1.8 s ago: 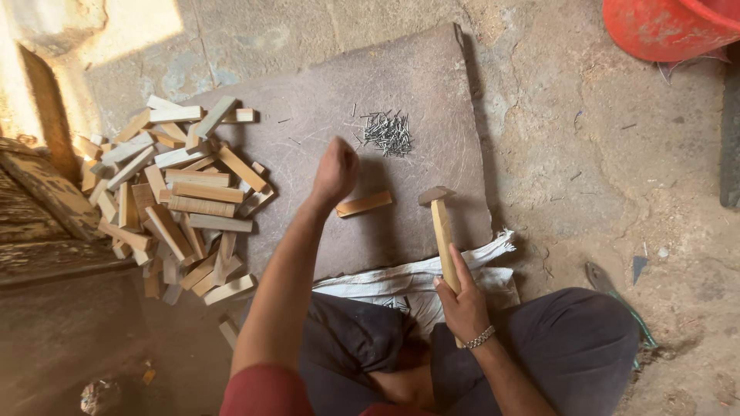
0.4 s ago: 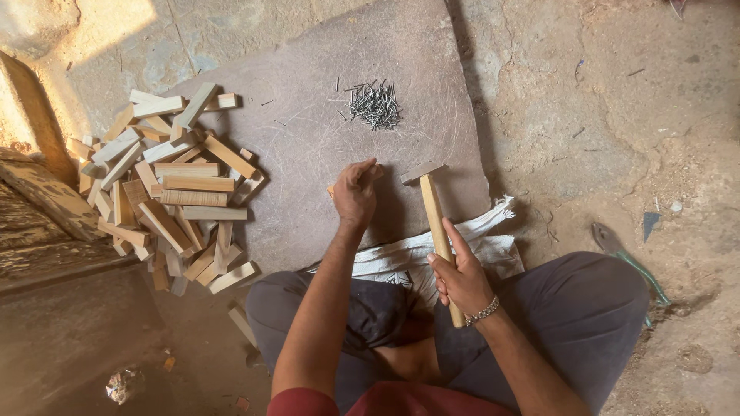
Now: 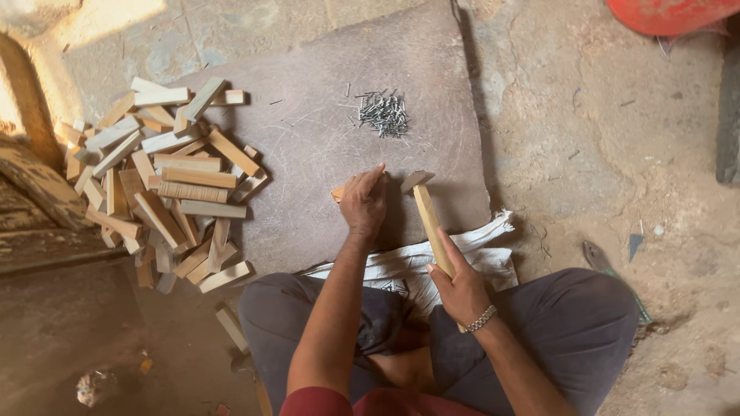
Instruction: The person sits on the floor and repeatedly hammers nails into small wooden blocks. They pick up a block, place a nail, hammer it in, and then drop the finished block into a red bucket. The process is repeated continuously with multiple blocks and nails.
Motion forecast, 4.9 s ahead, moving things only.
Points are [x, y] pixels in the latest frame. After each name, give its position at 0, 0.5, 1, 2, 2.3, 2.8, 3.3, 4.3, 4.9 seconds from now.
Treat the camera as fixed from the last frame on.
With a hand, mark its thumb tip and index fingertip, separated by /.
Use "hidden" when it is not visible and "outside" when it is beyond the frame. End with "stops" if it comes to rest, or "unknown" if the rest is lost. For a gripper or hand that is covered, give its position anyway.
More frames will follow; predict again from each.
wooden-handled hammer: [430, 222] [408, 201] [415, 209] [428, 210] [429, 225] [439, 233] [439, 237] [444, 230] [413, 243]
orange-brown wooden block: [357, 188] [357, 188] [357, 188] outside outside hidden hidden hidden hidden
orange wooden block: [234, 153] [234, 153] [234, 153] [234, 153] [234, 153] [206, 138] [291, 166] [356, 182] [356, 182]
left hand: [385, 175]/[381, 162] [389, 179]/[360, 151] [382, 184]/[361, 150] [701, 129]/[677, 119] [590, 197]/[585, 175] [254, 169]/[247, 147] [282, 168]/[276, 146] [346, 122]/[338, 131] [341, 191]/[344, 186]
right hand: [428, 265]/[442, 224] [417, 252]/[423, 212] [420, 259]/[428, 223] [433, 260]/[446, 239] [452, 255]/[467, 237] [431, 259]/[440, 230] [434, 261]/[442, 233] [438, 256]/[449, 229] [409, 277]/[423, 238]

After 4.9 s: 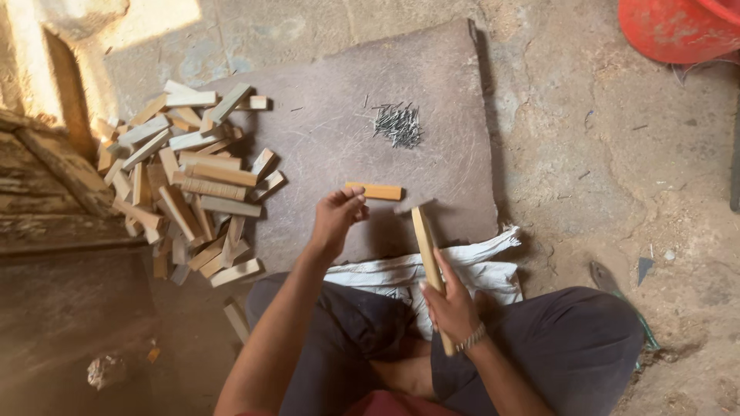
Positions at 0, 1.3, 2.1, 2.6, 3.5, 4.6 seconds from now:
wooden-handled hammer: [427, 251] [442, 245] [437, 229] [467, 234] [459, 245] [456, 248]
left hand: [361, 198]/[364, 193] [399, 184]/[400, 178] [400, 195]/[385, 155] [374, 181]/[362, 173] [364, 133]/[366, 133] [397, 185]/[396, 182]
right hand: [422, 283]/[437, 247] [434, 275]/[451, 240] [423, 256]/[437, 232] [454, 280]/[475, 249] [453, 270]/[466, 239] [450, 273]/[462, 240]

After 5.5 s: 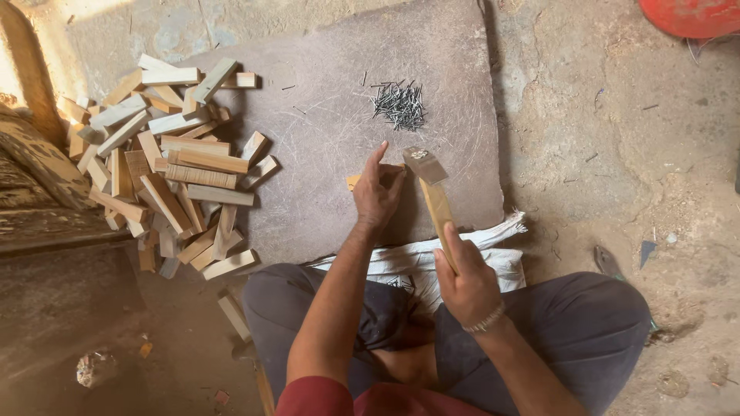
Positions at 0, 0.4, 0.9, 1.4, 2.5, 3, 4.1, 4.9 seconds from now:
wooden-handled hammer: [438, 208] [461, 211] [454, 249] [445, 237] [460, 235] [464, 238] [443, 243] [442, 234]
orange wooden block: [373, 179] [373, 179] [375, 187] [612, 153] hidden hidden hidden hidden
tan wooden block: [253, 148] [253, 148] [253, 148] [253, 148] [241, 146] [337, 170] [351, 206] hidden
left hand: [403, 173]/[383, 143] [398, 178]/[376, 140] [365, 194]/[364, 175] [567, 160]/[552, 175] [258, 151]/[240, 135] [309, 154]/[328, 146] [354, 139]/[352, 137] [387, 180]/[386, 175]
right hand: [433, 249]/[448, 216] [441, 253]/[455, 224] [442, 277]/[461, 245] [430, 267]/[447, 239] [448, 260]/[448, 246] [454, 257]/[454, 238] [431, 267]/[439, 243] [430, 265]/[441, 236]

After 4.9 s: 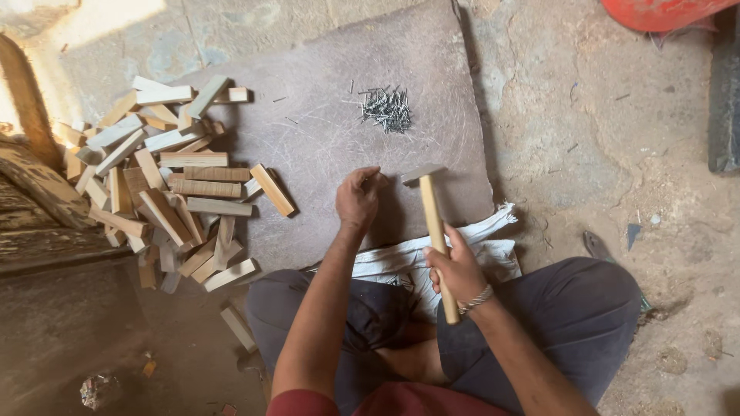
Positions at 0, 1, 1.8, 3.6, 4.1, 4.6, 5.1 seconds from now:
wooden-handled hammer: [434, 223] [422, 206] [424, 210] [458, 204] [445, 202] [447, 198] [439, 187]
left hand: [378, 176]/[376, 171] [381, 179]/[359, 154] [378, 186]/[362, 160] [350, 136]/[344, 136] [388, 162]/[385, 159] [389, 154]/[389, 153] [396, 163]/[385, 140]
right hand: [424, 253]/[434, 225] [432, 260]/[448, 225] [431, 256]/[445, 236] [447, 244]/[449, 239] [444, 245]/[449, 235] [443, 242]/[447, 233] [448, 242]/[460, 220]

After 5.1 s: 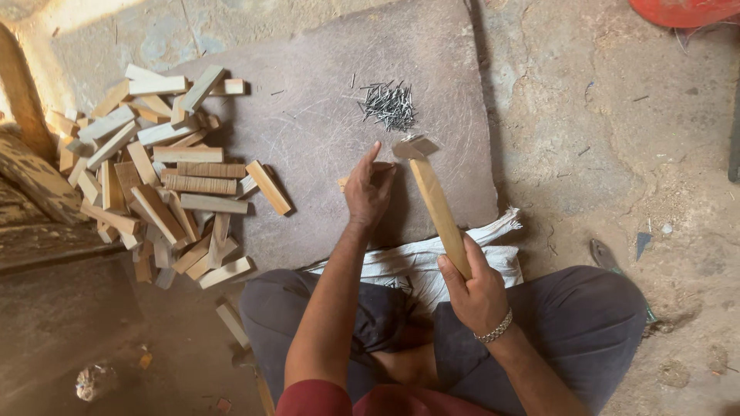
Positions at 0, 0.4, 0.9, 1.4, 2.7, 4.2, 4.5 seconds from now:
wooden-handled hammer: [435, 201] [433, 191] [446, 234] [432, 219] [448, 228] [467, 224] [469, 223]
light orange wooden block: [268, 187] [268, 187] [268, 187] [268, 187] [236, 198] [368, 190] [380, 180]
left hand: [393, 172]/[380, 148] [392, 173]/[366, 138] [389, 179]/[372, 139] [373, 182]/[368, 185] [255, 218]/[265, 204] [365, 191]/[362, 180] [361, 166]/[356, 161]
right hand: [443, 261]/[457, 237] [439, 252]/[455, 224] [447, 277]/[458, 258] [432, 257]/[427, 262] [445, 269]/[436, 266] [461, 256]/[446, 250] [461, 259]/[446, 250]

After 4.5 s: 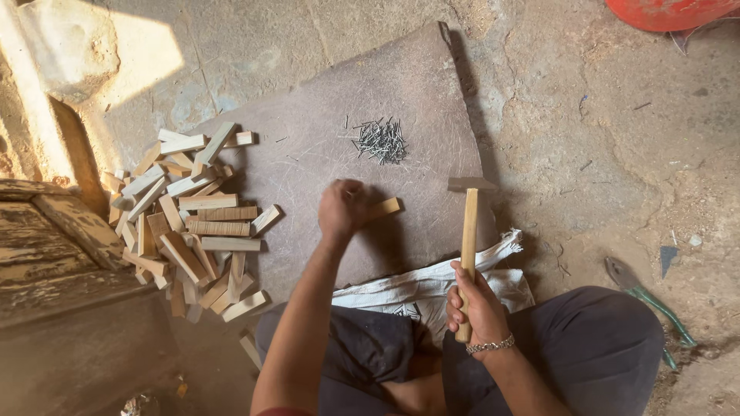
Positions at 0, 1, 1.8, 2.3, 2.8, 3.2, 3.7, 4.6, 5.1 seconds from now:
wooden-handled hammer: [468, 237] [476, 222] [462, 221] [461, 223] [459, 225] [462, 224] [465, 220] [420, 225] [419, 226]
small metal nail: hidden hidden [353, 161] [363, 159] [368, 151] [383, 189] [391, 185] hidden hidden
left hand: [367, 188]/[363, 184] [360, 171]/[358, 164] [357, 164]/[356, 159] [358, 163]/[357, 158] [368, 154]/[367, 150] [387, 190]/[387, 186] [391, 187]/[390, 184] [397, 194]/[375, 167] [398, 198]/[373, 165]
right hand: [461, 272]/[448, 265] [464, 258]/[460, 271] [452, 253]/[445, 257] [450, 252]/[445, 260] [448, 252]/[444, 261] [451, 252]/[448, 264] [453, 252]/[449, 260] [427, 271]/[444, 236] [432, 273]/[447, 242]

